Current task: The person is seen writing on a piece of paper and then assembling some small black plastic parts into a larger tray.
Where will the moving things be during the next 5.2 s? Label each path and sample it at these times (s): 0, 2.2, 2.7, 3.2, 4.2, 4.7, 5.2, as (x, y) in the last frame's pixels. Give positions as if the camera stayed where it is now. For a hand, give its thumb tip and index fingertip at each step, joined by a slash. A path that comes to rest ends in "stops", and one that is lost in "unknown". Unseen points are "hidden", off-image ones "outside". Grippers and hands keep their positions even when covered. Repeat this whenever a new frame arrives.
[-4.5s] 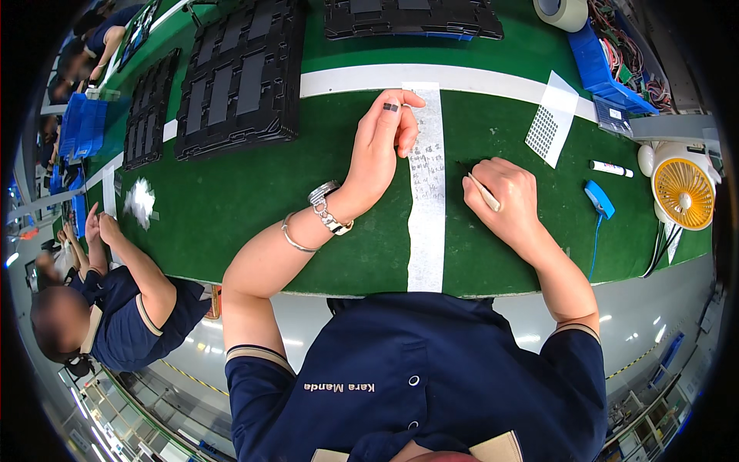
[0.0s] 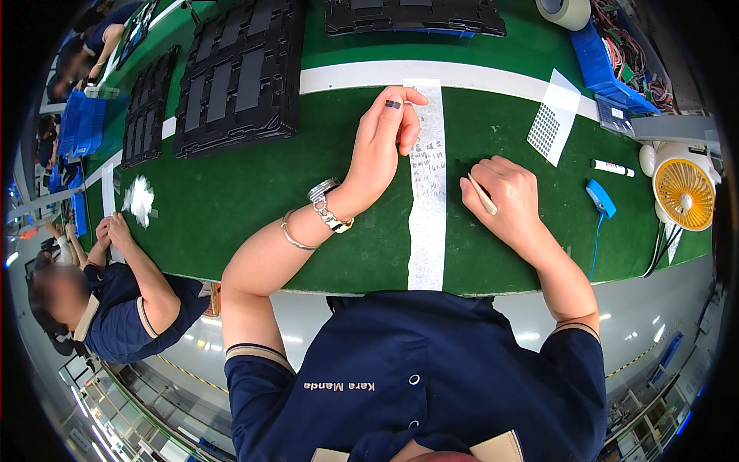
cream-handled tweezers: hidden (495, 183) (493, 186) (496, 187) (505, 183) (510, 177) (519, 166)

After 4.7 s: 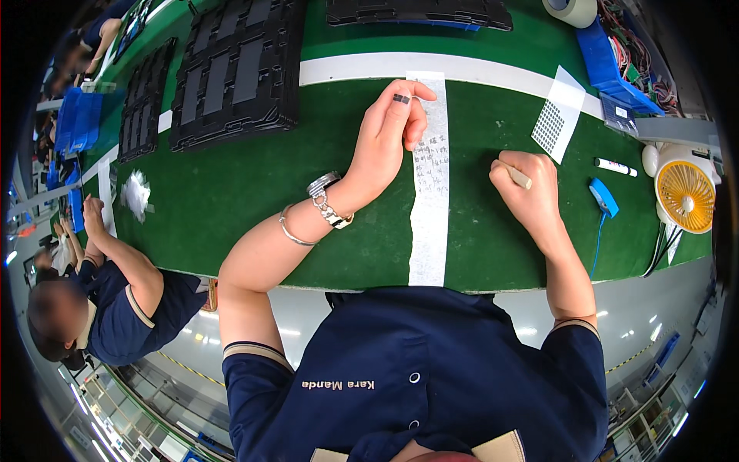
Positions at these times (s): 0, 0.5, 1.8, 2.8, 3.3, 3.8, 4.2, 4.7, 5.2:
cream-handled tweezers: (514, 173) (523, 162) (512, 167) (512, 165) (506, 164) (499, 157) (504, 163) stops
right hand: (498, 166)/(508, 180) (502, 145)/(509, 156) (492, 153)/(502, 163) (490, 147)/(503, 158) (486, 147)/(496, 154) (481, 139)/(492, 147) (485, 146)/(494, 154) (491, 138)/(499, 146) (492, 141)/(499, 148)

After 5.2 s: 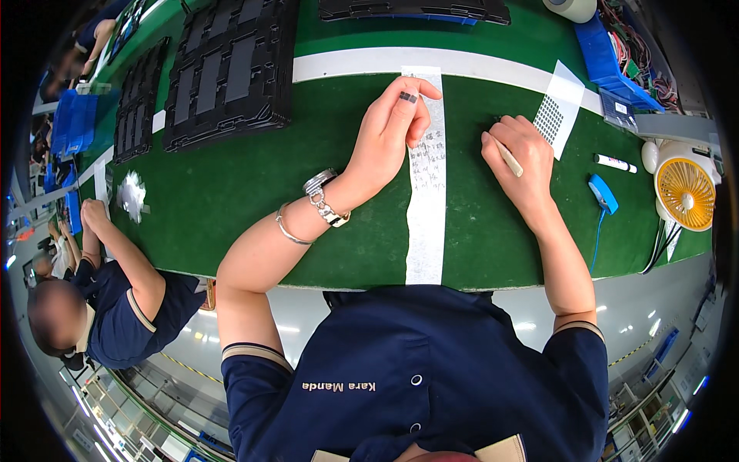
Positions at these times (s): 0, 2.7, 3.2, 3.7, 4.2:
cream-handled tweezers: (507, 156) (517, 153) (519, 154) (521, 153) (532, 135)
right hand: (489, 137)/(497, 144) (499, 136)/(506, 146) (500, 137)/(507, 145) (504, 136)/(510, 146) (515, 117)/(520, 119)

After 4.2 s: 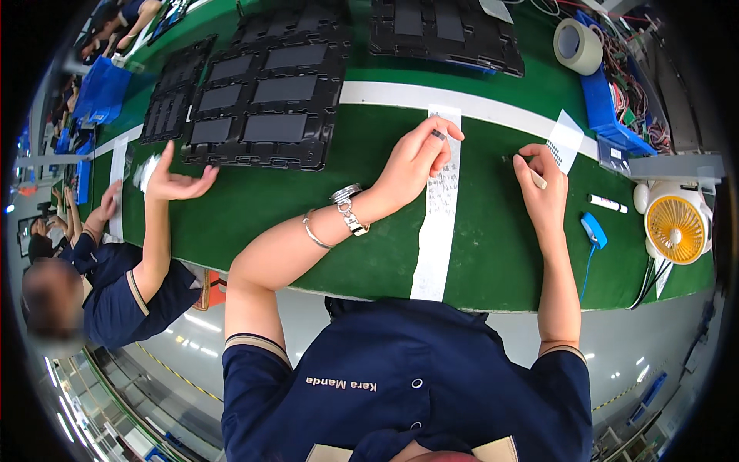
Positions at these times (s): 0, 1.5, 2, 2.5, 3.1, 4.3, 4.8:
cream-handled tweezers: (532, 174) (562, 160) (551, 159) (497, 194) (480, 230) (474, 231) (492, 223)
black plastic tray with six panels: (261, 102) (352, 165) (458, 211) (461, 206) stops
dark rectangular plastic panel: (211, 131) (262, 142) (429, 158) stops
small dark adhesive pads: (439, 135) (339, 280) (400, 301) (407, 239) (460, 226) (460, 228) (438, 189)
left hand: (441, 129)/(459, 143) (340, 273)/(338, 245) (410, 295)/(414, 285) (410, 239)/(412, 228) (468, 226)/(461, 221) (463, 228)/(459, 223) (434, 189)/(434, 168)
right hand: (520, 158)/(524, 160) (559, 166)/(549, 152) (548, 164)/(537, 155) (497, 195)/(485, 187) (470, 232)/(473, 228) (464, 233)/(467, 232) (486, 218)/(492, 224)

